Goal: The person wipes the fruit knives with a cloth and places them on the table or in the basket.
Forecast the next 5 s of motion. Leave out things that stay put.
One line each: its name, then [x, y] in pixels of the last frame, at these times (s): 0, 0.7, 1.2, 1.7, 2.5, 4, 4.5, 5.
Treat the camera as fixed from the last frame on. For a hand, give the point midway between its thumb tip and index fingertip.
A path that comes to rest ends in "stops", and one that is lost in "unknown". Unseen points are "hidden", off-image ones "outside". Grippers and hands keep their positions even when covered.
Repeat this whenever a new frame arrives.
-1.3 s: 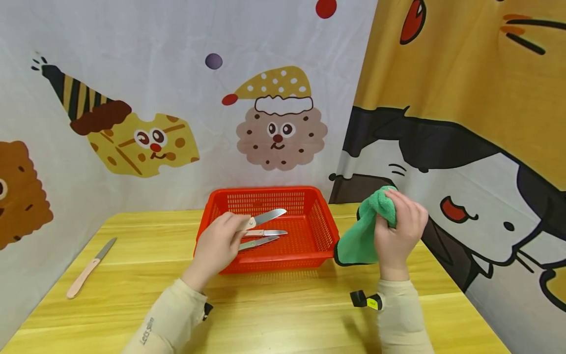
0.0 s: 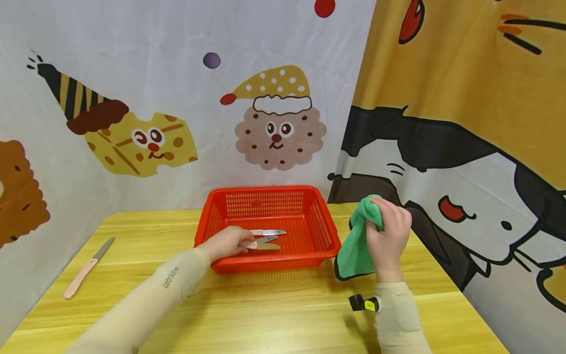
left hand: [252, 250] [250, 250] [256, 228] [224, 207] [135, 237] [94, 271] unknown

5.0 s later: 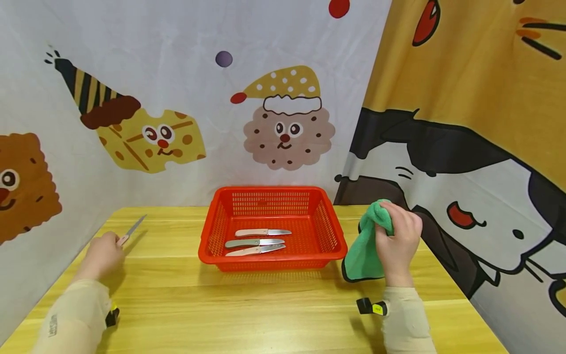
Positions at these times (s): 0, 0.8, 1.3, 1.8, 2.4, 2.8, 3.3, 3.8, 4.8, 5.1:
green cloth: [365, 245] [365, 245] [370, 241] [359, 238] [312, 241] [298, 246] [298, 234] [309, 225] [294, 246] [293, 247]
fruit knife with pale pink handle: hidden [162, 207] [184, 194] [231, 200] [274, 216] [277, 231] [274, 228] [273, 223] [266, 223] [268, 232]
right hand: [385, 210] [386, 210] [393, 207] [379, 207] [310, 212] [282, 218] [286, 203] [309, 185] [275, 219] [271, 219]

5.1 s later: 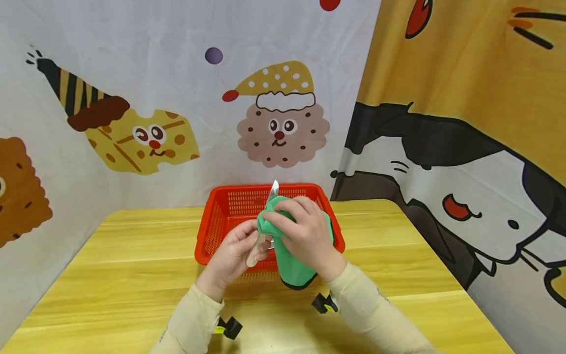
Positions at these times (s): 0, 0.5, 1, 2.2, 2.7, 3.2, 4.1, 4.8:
green cloth: [290, 247] [293, 235] [300, 227] [288, 247] [288, 246] [297, 234] [313, 231] [312, 237]
fruit knife with pale pink handle: [262, 235] [265, 228] [269, 230] [262, 237] [263, 235] [268, 230] [261, 218] [249, 197]
left hand: [265, 232] [267, 235] [270, 237] [266, 233] [267, 234] [269, 237] [264, 224] [247, 202]
right hand: [267, 219] [277, 203] [292, 189] [271, 219] [271, 217] [284, 200] [317, 189] [319, 198]

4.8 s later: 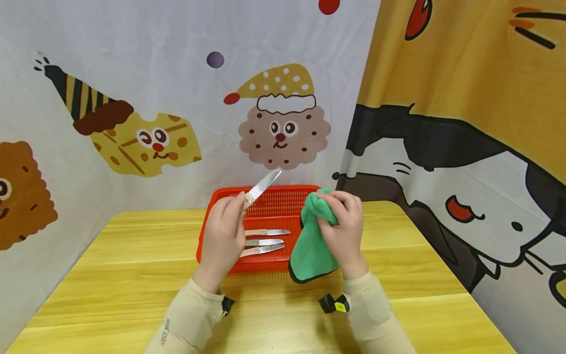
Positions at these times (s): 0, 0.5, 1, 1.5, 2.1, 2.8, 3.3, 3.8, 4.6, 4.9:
green cloth: [311, 239] [292, 250] [284, 247] [290, 243] [307, 237] [286, 250] [287, 248] [298, 241] [304, 241] [285, 251]
fruit knife with pale pink handle: [249, 199] [264, 209] [270, 217] [270, 217] [268, 217] [272, 219] [273, 220] [272, 222] [267, 216] [270, 216]
left hand: [247, 204] [259, 211] [268, 218] stops
right hand: [318, 200] [294, 217] [280, 217] [292, 209] [318, 200] [287, 219] [286, 217] [301, 206] [313, 207] [285, 220]

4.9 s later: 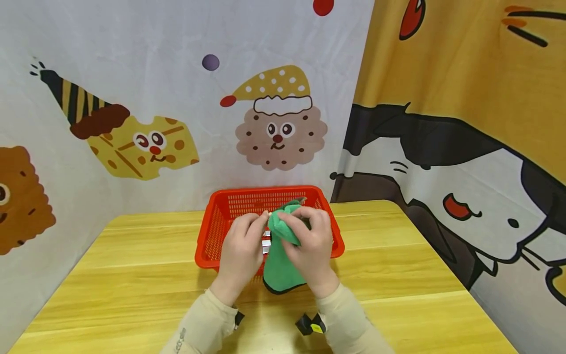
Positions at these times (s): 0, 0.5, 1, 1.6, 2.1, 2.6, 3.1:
green cloth: [283, 251] [284, 251] [296, 246] [323, 238] [354, 232] [363, 236] [365, 236]
fruit knife with pale pink handle: [268, 216] [268, 219] [271, 223] [260, 222] [246, 227] [243, 236] [243, 242]
left hand: [266, 221] [267, 223] [269, 225] [259, 226] [245, 231] [245, 239] [246, 246]
right hand: [282, 220] [281, 218] [299, 210] [339, 198] [375, 195] [386, 199] [386, 199]

